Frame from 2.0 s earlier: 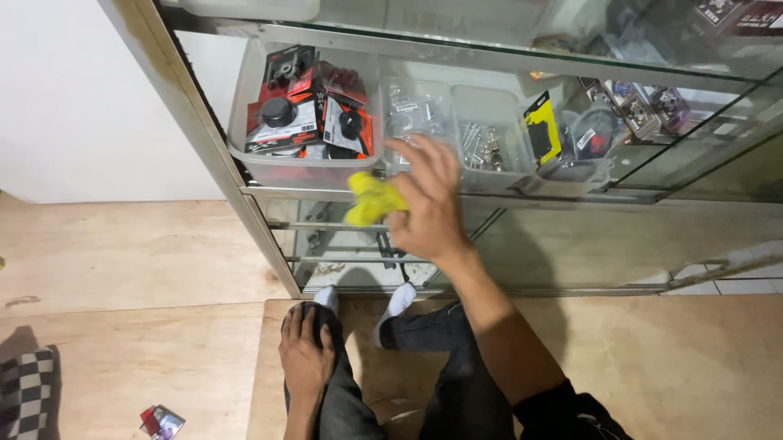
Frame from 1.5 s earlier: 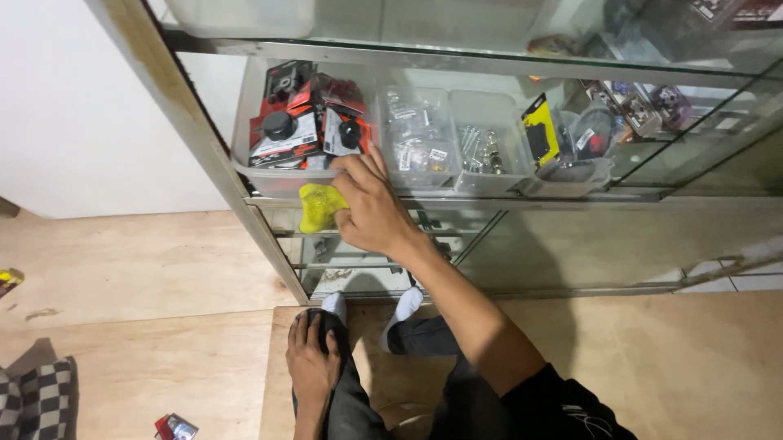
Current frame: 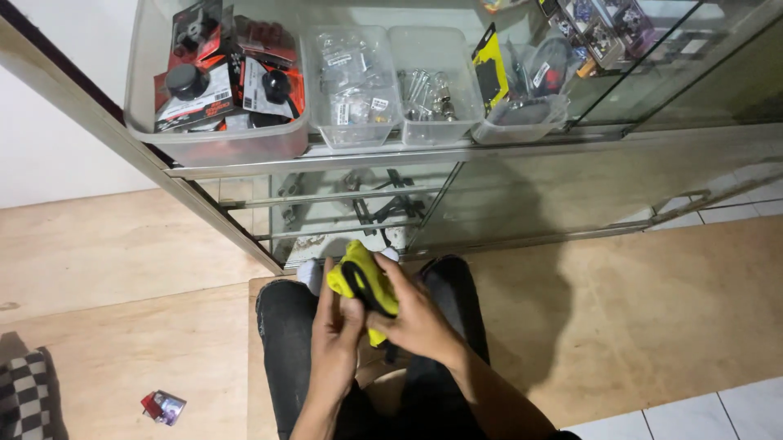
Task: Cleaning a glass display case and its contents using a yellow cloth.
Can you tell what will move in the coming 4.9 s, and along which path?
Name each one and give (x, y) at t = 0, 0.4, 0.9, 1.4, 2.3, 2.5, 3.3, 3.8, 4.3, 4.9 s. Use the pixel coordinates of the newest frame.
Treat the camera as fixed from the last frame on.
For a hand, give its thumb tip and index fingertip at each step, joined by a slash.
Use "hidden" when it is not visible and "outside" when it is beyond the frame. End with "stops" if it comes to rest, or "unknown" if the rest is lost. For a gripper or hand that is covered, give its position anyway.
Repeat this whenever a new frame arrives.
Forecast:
yellow cloth with black trim: (365, 284) (358, 295) (372, 299) (388, 287) outside outside outside outside stops
left hand: (355, 298)/(330, 261) (358, 296)/(348, 269) (339, 304)/(325, 265) (355, 316)/(329, 264) outside outside outside outside outside (343, 248)/(342, 225)
right hand: (360, 318)/(374, 253) (368, 314)/(364, 271) (408, 294)/(398, 265) (428, 282)/(412, 263) outside outside outside outside outside (439, 104)/(439, 81)

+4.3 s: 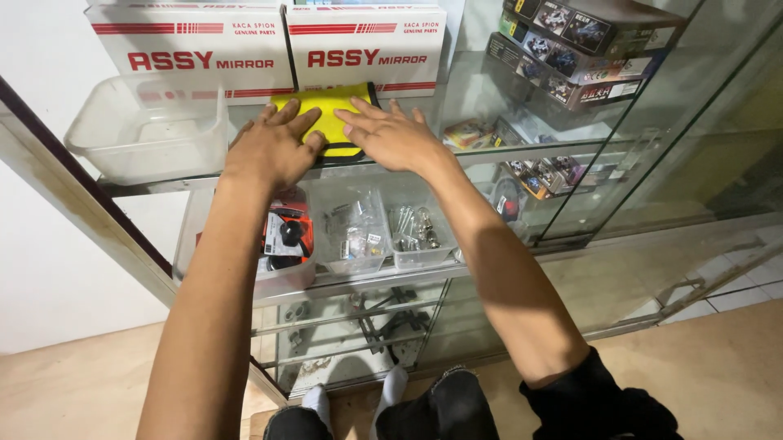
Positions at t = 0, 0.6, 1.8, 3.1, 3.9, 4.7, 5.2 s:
left hand: (318, 136)/(313, 109) (344, 359)/(343, 337) (358, 419)/(346, 423) (356, 419)/(346, 412) (357, 419)/(347, 409) (358, 419)/(351, 407) (358, 421)/(346, 431)
right hand: (347, 132)/(338, 111) (416, 231)/(414, 215) (413, 245)/(414, 240) (493, 231)/(526, 211) (492, 231)/(524, 211) (492, 232)/(525, 211) (408, 186)/(430, 137)

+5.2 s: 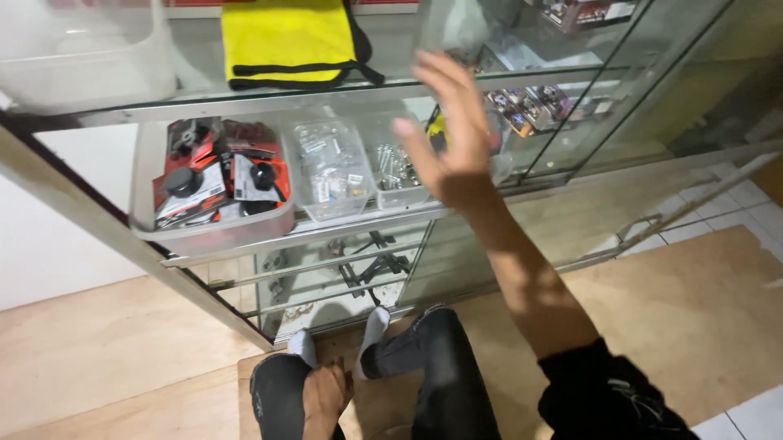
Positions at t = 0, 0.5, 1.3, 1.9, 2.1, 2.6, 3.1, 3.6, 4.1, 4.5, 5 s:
yellow cloth with black trim: (289, 43) (309, 76) (391, 334) (374, 298) (391, 299) (333, 348) (342, 342) (319, 401) (330, 355) (372, 344) (301, 426)
black cap on red and white card package: (190, 192) (190, 192) (183, 149) (353, 335) (354, 344) (263, 368) (279, 370) (296, 338) (309, 414) (292, 387) (274, 386)
left hand: (348, 371)/(336, 381) (346, 373)/(341, 374) (199, 184)/(156, 173) (345, 370)/(365, 323) (337, 392)/(313, 332) (261, 382)/(290, 349) (223, 399)/(271, 350) (244, 405)/(287, 357) (284, 399)/(314, 373) (246, 411)/(265, 362) outside/(302, 391)
right hand: (397, 126)/(421, 67) (345, 115)/(313, 71) (418, 325)/(413, 306) (393, 319)/(379, 296) (384, 328)/(380, 298) (359, 363)/(350, 344) (355, 370)/(348, 345) (347, 409)/(336, 393) (352, 366)/(343, 351) (387, 371)/(369, 348) outside/(300, 420)

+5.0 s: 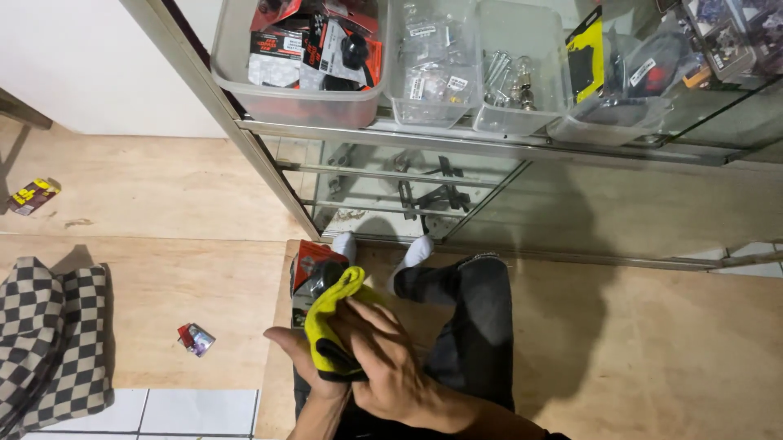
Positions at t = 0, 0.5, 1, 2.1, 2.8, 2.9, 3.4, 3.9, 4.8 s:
yellow cloth with black trim: (333, 324) (338, 294) (355, 338) (427, 264) (378, 279) (378, 280) (342, 344) (351, 352) (364, 330)
black cap on red and white card package: (314, 279) (384, 276) (328, 286) (360, 302) (367, 322) (357, 315) (335, 285) (349, 291) (333, 277)
left hand: (269, 334)/(338, 292) (300, 327)/(348, 282) (306, 307)/(345, 293) (327, 303)/(357, 285) (324, 299)/(361, 304) (319, 296)/(356, 303) (274, 320)/(322, 266) (292, 300)/(329, 266) (300, 293)/(320, 258)
right hand: (345, 357)/(333, 318) (318, 346)/(327, 290) (382, 359)/(362, 330) (440, 295)/(440, 269) (397, 310)/(382, 276) (396, 314)/(382, 279) (352, 372)/(336, 335) (368, 381)/(354, 346) (383, 350)/(375, 320)

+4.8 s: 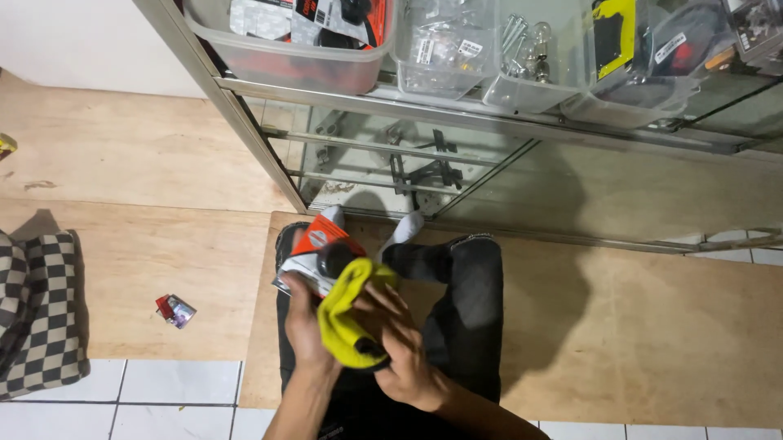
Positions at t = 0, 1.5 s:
yellow cloth with black trim: (352, 314) (369, 249)
black cap on red and white card package: (321, 258) (340, 283)
left hand: (285, 274)/(307, 237) (313, 274)/(340, 244)
right hand: (372, 336)/(365, 304) (385, 288)/(386, 264)

